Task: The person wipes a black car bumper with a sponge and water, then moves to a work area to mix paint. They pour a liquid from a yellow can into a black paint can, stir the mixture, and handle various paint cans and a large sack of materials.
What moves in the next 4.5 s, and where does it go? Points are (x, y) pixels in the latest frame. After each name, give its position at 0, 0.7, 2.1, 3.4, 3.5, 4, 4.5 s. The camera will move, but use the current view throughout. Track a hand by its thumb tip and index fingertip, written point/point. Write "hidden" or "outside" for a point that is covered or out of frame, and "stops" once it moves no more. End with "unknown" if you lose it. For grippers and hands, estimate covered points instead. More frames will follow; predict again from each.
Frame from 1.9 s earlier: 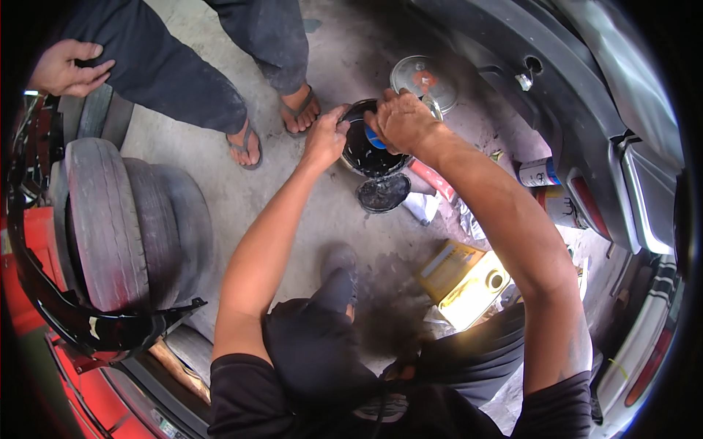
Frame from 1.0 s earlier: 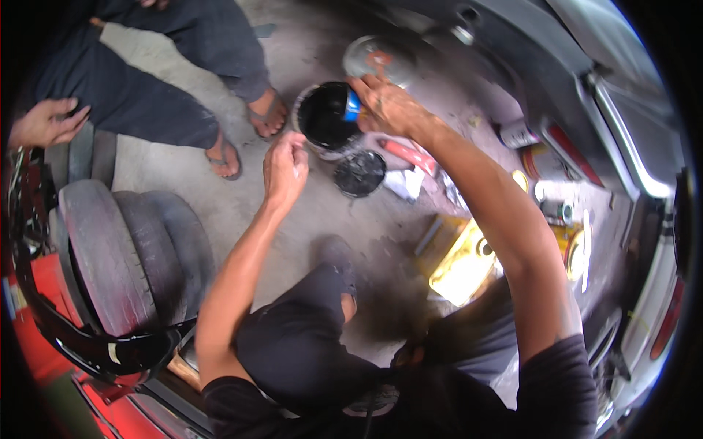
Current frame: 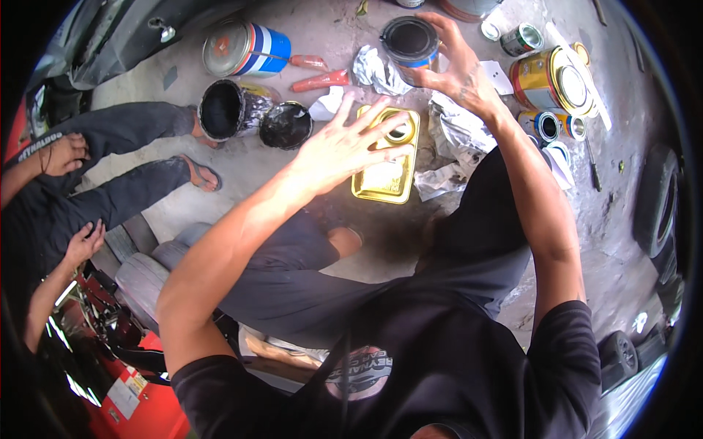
small blue and yellow paint can: (412, 46) (420, 62) (423, 64) (406, 68) (409, 66) (399, 64) (340, 120)
rectangular gold thinner tin: (386, 156) (385, 147) (383, 177) (409, 177) (412, 174) (355, 152) (274, 165)
left hand: (357, 153)/(409, 150) (403, 179)/(358, 134) (354, 201)/(375, 143) (396, 207)/(362, 156) (399, 207)/(367, 154) (360, 191)/(308, 153) (288, 203)/(220, 185)
right hand: (407, 72)/(418, 16) (426, 87)/(426, 32) (430, 86)/(426, 39) (411, 84)/(406, 44) (413, 83)/(409, 42) (408, 86)/(395, 44) (360, 134)/(329, 99)

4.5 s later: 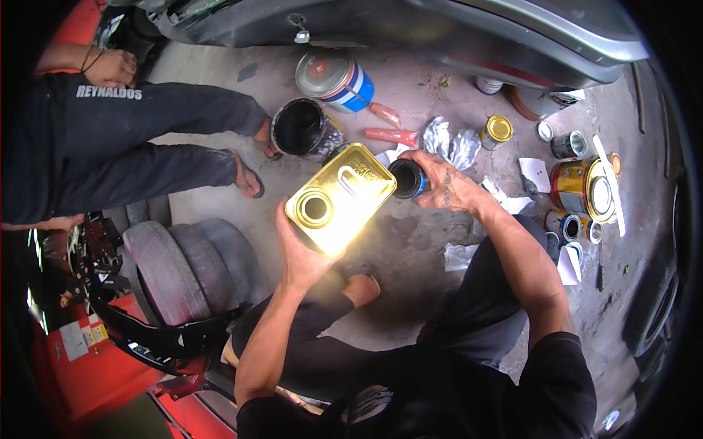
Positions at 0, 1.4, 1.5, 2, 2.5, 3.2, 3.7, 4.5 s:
small blue and yellow paint can: (409, 179) (373, 204) (374, 204) (377, 207) (379, 209) stops
rectangular gold thinner tin: (341, 199) (295, 232) (295, 233) (293, 237) (289, 238) (291, 237) (292, 236) (291, 231)
left hand: (342, 237)/(288, 198) (317, 257)/(278, 215) (319, 258)/(281, 214) (319, 261)/(290, 215) (316, 261)/(294, 215) (317, 262)/(301, 212) (317, 260)/(305, 211) (319, 258)/(304, 206)
right hand: (422, 198)/(405, 158) (386, 220)/(364, 183) (387, 220)/(364, 185) (392, 222)/(369, 189) (396, 225)/(371, 193) (399, 226)/(375, 195) (402, 228)/(376, 199) (395, 226)/(372, 195)

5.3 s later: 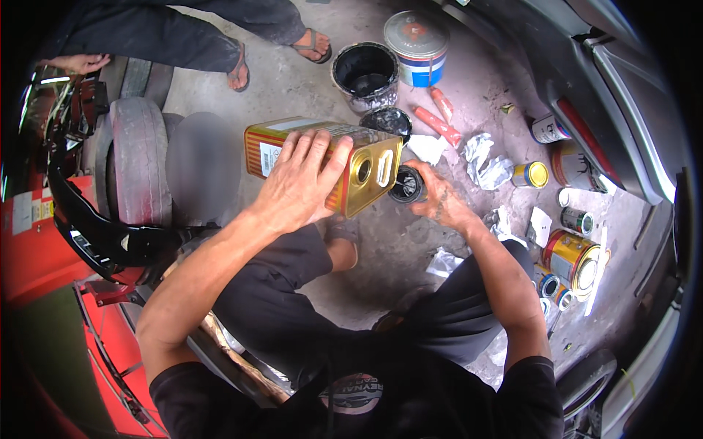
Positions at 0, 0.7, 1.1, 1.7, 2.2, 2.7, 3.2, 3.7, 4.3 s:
small blue and yellow paint can: (408, 184) (401, 187) (401, 185) (439, 176) (488, 137) (412, 62) (416, 56) (408, 52) (410, 53)
rectangular gold thinner tin: (324, 165) (326, 162) (331, 162) (389, 167) (415, 164) (453, 177) (446, 193) stops
left hand: (331, 200)/(348, 138) (334, 199)/(361, 144) (335, 200)/(361, 144) (365, 201)/(333, 136) (417, 201)/(382, 156) (446, 203)/(422, 169) (436, 220)/(415, 184) (434, 223)/(413, 184) (432, 225)/(412, 184)
right hand: (414, 207)/(409, 164) (408, 207)/(403, 165) (407, 207)/(403, 164) (437, 203)/(441, 155) (478, 158)/(495, 116) (419, 83)/(408, 43) (402, 72)/(378, 45) (397, 67)/(376, 45) (406, 70)/(414, 32)

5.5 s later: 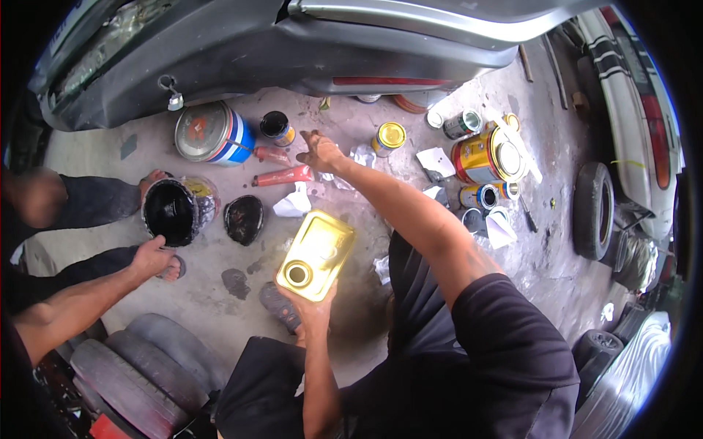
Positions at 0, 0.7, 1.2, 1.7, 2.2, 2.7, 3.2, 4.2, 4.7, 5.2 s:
folded white paper: (466, 81) (466, 81) (466, 81) (466, 81) (466, 81) (466, 81) (466, 81) (466, 81) (466, 81) (422, 75)
left hand: (337, 281)/(283, 269) (332, 315)/(313, 302) (347, 328)/(335, 312) (351, 347)/(339, 325) (326, 311)/(316, 292) (300, 257)/(286, 235) (243, 234)/(234, 213) (390, 190)/(407, 162) (432, 135)/(416, 112) (416, 79)/(400, 58)
right hand: (301, 156)/(306, 128) (344, 188)/(336, 166) (349, 174)/(340, 169) (359, 186)/(349, 182) (357, 191)/(346, 182) (371, 172)/(362, 163) (352, 195)/(348, 181) (416, 128)/(414, 123) (456, 71)/(463, 65) (436, 90)/(456, 84)

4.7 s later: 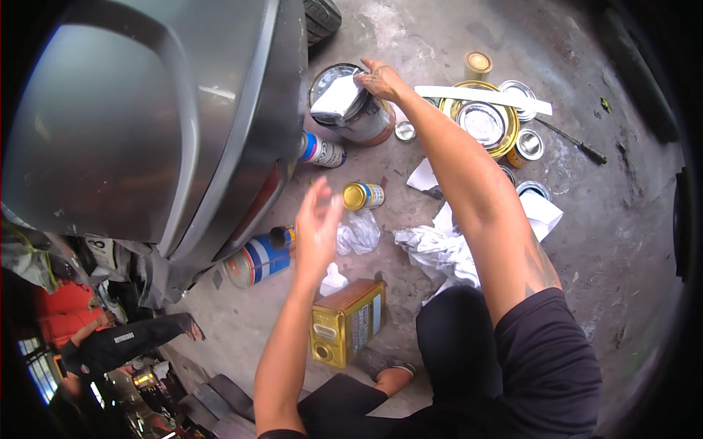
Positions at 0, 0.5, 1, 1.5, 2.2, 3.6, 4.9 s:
large lidded yellow and pink paint can: (351, 105) (349, 123) (356, 122) (356, 126) (351, 118) (348, 116) (361, 120)
folded white paper: (336, 97) (321, 123) (331, 112) (332, 104) (320, 88) (317, 95) (342, 68)
left hand: (340, 200)/(323, 181) (320, 133)/(301, 122) (328, 113)/(314, 102) (346, 108)/(313, 98) (336, 84)/(319, 98) (331, 107)/(313, 99) (340, 92)/(324, 83)
right hand: (355, 74)/(362, 56) (337, 129)/(353, 98) (382, 155)/(381, 116) (369, 169)/(358, 135) (373, 172)/(365, 136) (371, 171)/(364, 142) (387, 135)/(400, 122)

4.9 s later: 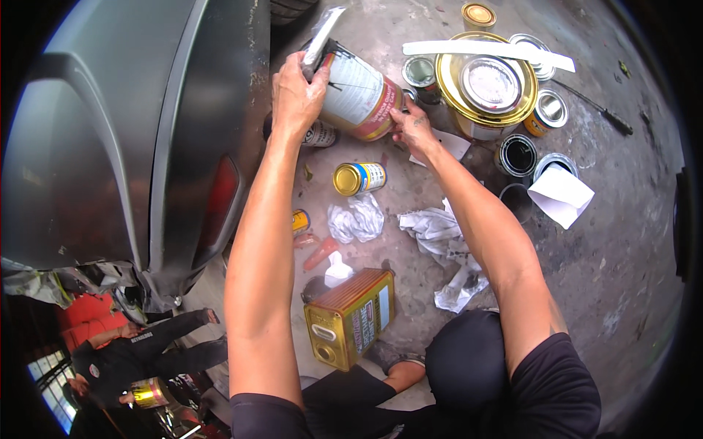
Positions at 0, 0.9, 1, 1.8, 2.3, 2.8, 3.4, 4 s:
large open can of black paint: (148, 392) (148, 392) (148, 392) (148, 392) (148, 392) (148, 392) (148, 392) outside
large lidded yellow and pink paint can: (355, 93) (356, 89) (357, 86) (346, 94) (348, 99) (328, 127) (296, 177) (296, 177)
folded white paper: (322, 36) (311, 44) (317, 41) (311, 40) (323, 44) (323, 69) (241, 178) (241, 178)
left hand: (323, 63)/(306, 57) (324, 72)/(306, 59) (326, 70)/(307, 54) (310, 59)/(305, 48) (329, 71)/(322, 59) (383, 98)/(339, 80) (323, 367)/(308, 360) (227, 430)/(221, 421)
right hand: (388, 109)/(403, 93) (395, 105)/(396, 99) (400, 96)/(400, 93) (394, 95)/(387, 100) (397, 106)/(397, 95) (403, 104)/(395, 89) (382, 176)/(382, 169) (218, 396)/(189, 359)

